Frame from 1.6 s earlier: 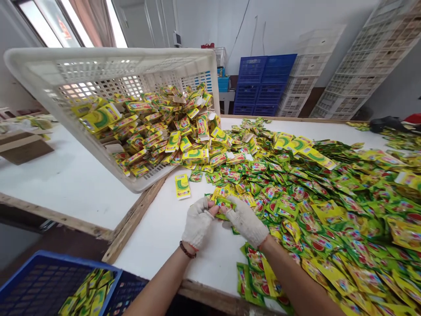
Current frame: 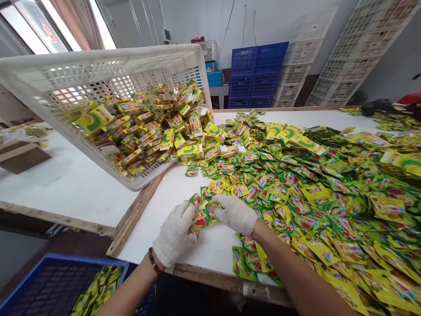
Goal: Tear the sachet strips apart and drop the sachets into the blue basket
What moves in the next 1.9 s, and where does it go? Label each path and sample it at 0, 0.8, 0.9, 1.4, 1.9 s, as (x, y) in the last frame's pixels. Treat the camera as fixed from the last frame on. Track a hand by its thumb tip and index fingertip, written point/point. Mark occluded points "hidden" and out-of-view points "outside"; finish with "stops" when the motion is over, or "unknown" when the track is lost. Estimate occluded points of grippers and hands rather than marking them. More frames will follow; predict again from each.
small yellow-green carton: (199, 218) (202, 215) (201, 216) (203, 226) (197, 244)
left hand: (192, 226)/(198, 209) (195, 221)/(199, 204) (195, 222)/(200, 204) (203, 214)/(194, 207) (190, 226)/(189, 225)
right hand: (211, 209)/(211, 205) (215, 211)/(216, 216) (216, 216)/(217, 221) (210, 210)/(208, 208) (203, 224)/(201, 221)

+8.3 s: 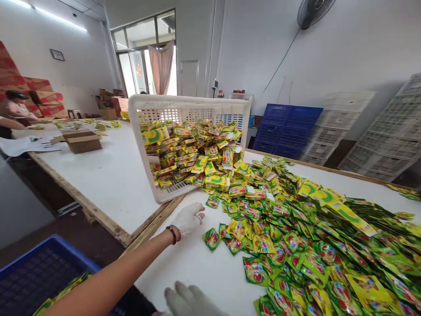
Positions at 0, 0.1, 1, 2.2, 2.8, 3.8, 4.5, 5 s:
small yellow-green carton: hidden hidden (205, 215) (205, 215) (205, 215) (206, 217) (223, 259) (231, 266)
bunch of yellow and green sachets: hidden hidden hidden (245, 257) (235, 276) (249, 254) (249, 255) (246, 258)
left hand: (204, 214)/(206, 212) (211, 208)/(214, 207) (227, 252)/(229, 241) (219, 244)/(214, 239) (239, 270)/(240, 268) (206, 222)/(202, 206) (225, 272)/(220, 247) (228, 275)/(227, 254)

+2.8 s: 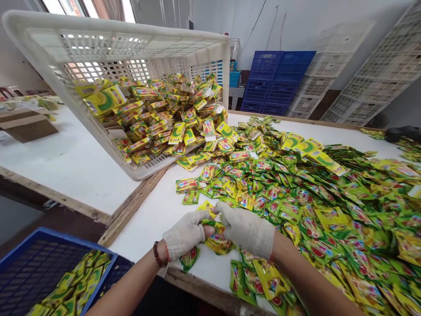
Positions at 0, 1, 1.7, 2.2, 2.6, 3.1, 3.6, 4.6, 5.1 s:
small yellow-green carton: (187, 185) (188, 186) (205, 221) (213, 225) (216, 227) (221, 229) (216, 243) (218, 261) (220, 268)
bunch of yellow and green sachets: (216, 233) (229, 213) (229, 213) (227, 216) hidden hidden hidden hidden hidden
left hand: (217, 229)/(220, 226) (188, 191)/(183, 177) (207, 232)/(202, 212) (211, 233)/(209, 216) (209, 232)/(210, 218) (223, 234)/(220, 222) (213, 239)/(208, 224) (211, 237)/(211, 246) (216, 261)/(223, 266)
right hand: (225, 231)/(215, 213) (228, 207)/(229, 212) (230, 210)/(230, 203) (229, 216)/(226, 215) (230, 220)/(230, 228) (225, 231)/(229, 236) (223, 232)/(222, 222) (224, 242)/(222, 246) (234, 270)/(222, 262)

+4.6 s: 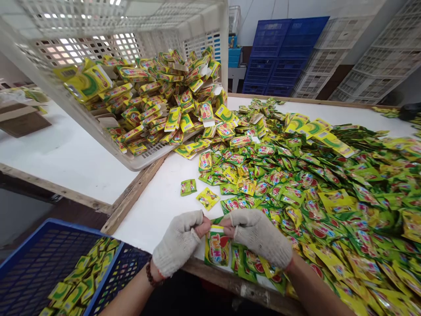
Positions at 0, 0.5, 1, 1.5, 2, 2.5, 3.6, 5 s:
small yellow-green carton: (205, 162) (205, 162) (205, 162) (205, 162) (205, 162) (205, 162) (212, 166) (218, 210)
yellow sachet: (208, 198) (208, 198) (208, 198) (209, 204) (203, 205) (209, 211) hidden hidden
green sachet: (232, 206) (232, 206) (232, 206) (235, 208) (234, 212) (225, 209) (248, 193) (233, 207)
left hand: (211, 224)/(211, 232) (216, 247)/(223, 250) (169, 216)/(174, 218) (202, 201)/(206, 197) (197, 204)/(203, 199) (207, 196)/(202, 200) (210, 176)/(208, 170) (206, 216)/(213, 202)
right hand: (224, 228)/(222, 231) (234, 254)/(222, 246) (233, 204)/(227, 199) (239, 204)/(233, 200) (240, 206)/(233, 203) (228, 201)/(236, 207) (243, 192)/(240, 187) (232, 205)/(232, 213)

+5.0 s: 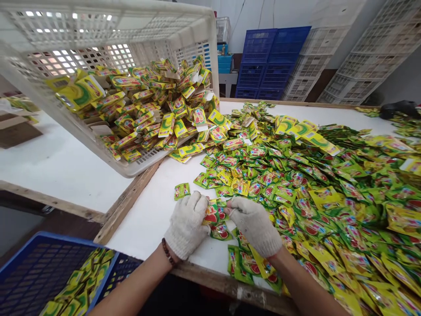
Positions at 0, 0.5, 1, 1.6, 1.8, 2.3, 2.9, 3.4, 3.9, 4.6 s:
small yellow-green carton: (212, 213) (214, 224) (213, 240) (215, 248) (217, 249) (218, 252) hidden hidden hidden hidden
bunch of yellow sachets: hidden hidden hidden hidden hidden hidden hidden (247, 185) (225, 210) (228, 194)
left hand: (200, 220)/(207, 205) (218, 229)/(214, 224) (207, 232)/(207, 227) (209, 225)/(208, 230) (210, 228)/(210, 235) (208, 240)/(210, 240) (206, 199)/(203, 205) (221, 196)/(218, 189) (221, 203)/(219, 203) (223, 194)/(217, 192)
right hand: (225, 207)/(225, 215) (217, 232)/(217, 234) (220, 220)/(219, 220) (220, 223)/(218, 230) (224, 229)/(221, 232) (238, 253)/(221, 242) (242, 186)/(243, 184) (245, 189)/(251, 190) (230, 206)/(236, 210) (226, 195)/(226, 189)

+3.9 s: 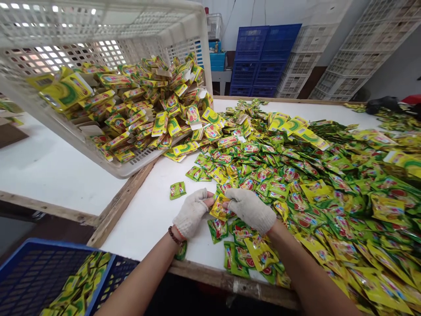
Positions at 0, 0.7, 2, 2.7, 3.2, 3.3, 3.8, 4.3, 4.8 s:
bunch of yellow sachets: (220, 207) (223, 191) (227, 199) (221, 200) hidden hidden hidden hidden hidden
small yellow-green carton: (186, 148) (186, 148) (206, 204) (213, 206) (214, 223) (213, 233) (209, 241) (212, 244) (215, 247)
left hand: (216, 201)/(215, 200) (218, 191)/(213, 190) (205, 213)/(206, 197) (204, 212)/(209, 196) (210, 216)/(211, 206) (207, 219)/(206, 208) (202, 226)/(201, 225) (205, 220)/(203, 228) (209, 238)/(212, 236)
right hand: (225, 203)/(231, 207) (221, 193)/(221, 187) (225, 196)/(225, 190) (224, 200)/(228, 208) (219, 221)/(222, 225) (220, 218)/(219, 221) (216, 222)/(213, 222) (217, 219)/(217, 226) (233, 241)/(221, 237)

